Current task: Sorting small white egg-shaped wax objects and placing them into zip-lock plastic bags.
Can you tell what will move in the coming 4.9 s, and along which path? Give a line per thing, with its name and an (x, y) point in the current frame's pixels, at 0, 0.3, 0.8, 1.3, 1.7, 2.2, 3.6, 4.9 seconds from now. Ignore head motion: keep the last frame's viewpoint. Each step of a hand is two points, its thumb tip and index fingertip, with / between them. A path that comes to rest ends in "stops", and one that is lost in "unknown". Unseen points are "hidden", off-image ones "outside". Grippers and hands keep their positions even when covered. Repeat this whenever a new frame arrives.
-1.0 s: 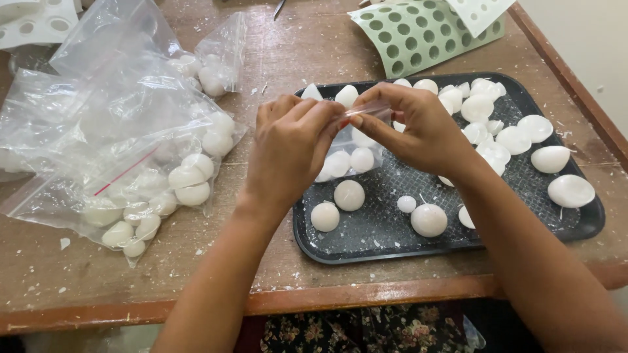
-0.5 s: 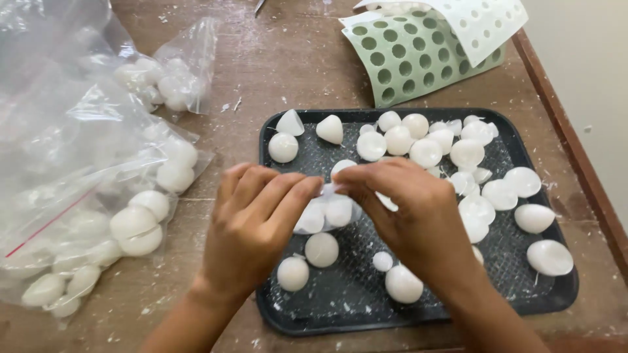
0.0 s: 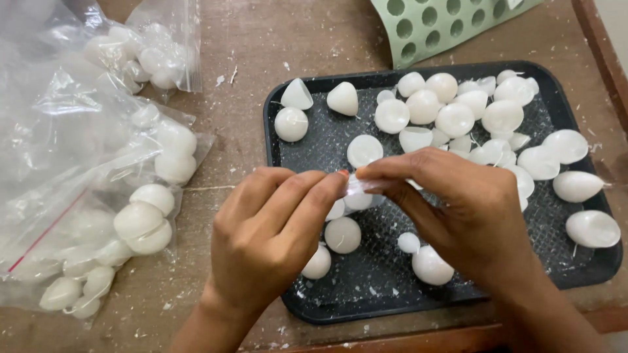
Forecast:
small clear zip-lock bag of white wax pieces: (351, 194) (356, 221) (358, 242) (362, 245) (362, 242) (360, 239) (364, 236) (357, 229)
left hand: (329, 194)/(338, 171) (340, 201)/(341, 195) (367, 232)/(355, 218) (368, 231)/(354, 218) (364, 230)/(353, 213) (358, 224)/(353, 210) (360, 218)/(355, 203) (354, 210)/(350, 196)
right hand: (374, 187)/(372, 167) (377, 197)/(377, 181) (383, 204)/(381, 190) (380, 216)/(378, 198) (385, 207)/(380, 189) (396, 203)/(384, 187) (378, 206)/(377, 191) (396, 186)/(397, 174)

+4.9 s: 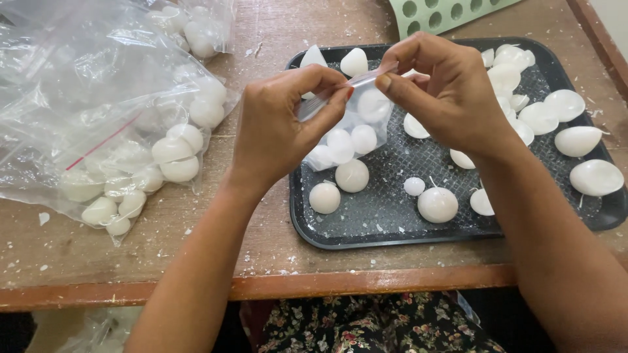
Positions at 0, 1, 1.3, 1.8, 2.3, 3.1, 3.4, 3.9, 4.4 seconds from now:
small clear zip-lock bag of white wax pieces: (350, 122) (362, 121) (361, 121) (361, 123) (362, 118) (359, 123) stops
left hand: (347, 94)/(344, 85) (352, 100)/(346, 95) (351, 100)/(343, 95) (354, 103)/(348, 94) (347, 98)/(340, 88) (352, 98)/(348, 91) (357, 101)/(349, 89) (357, 99)/(352, 94) (345, 97)/(356, 84)
right hand: (383, 84)/(384, 75) (374, 95)/(373, 86) (371, 94)/(370, 87) (366, 99)/(368, 87) (383, 91)/(392, 83) (373, 96)/(381, 91) (371, 99)/(379, 89) (370, 101)/(374, 88) (370, 101)/(379, 90)

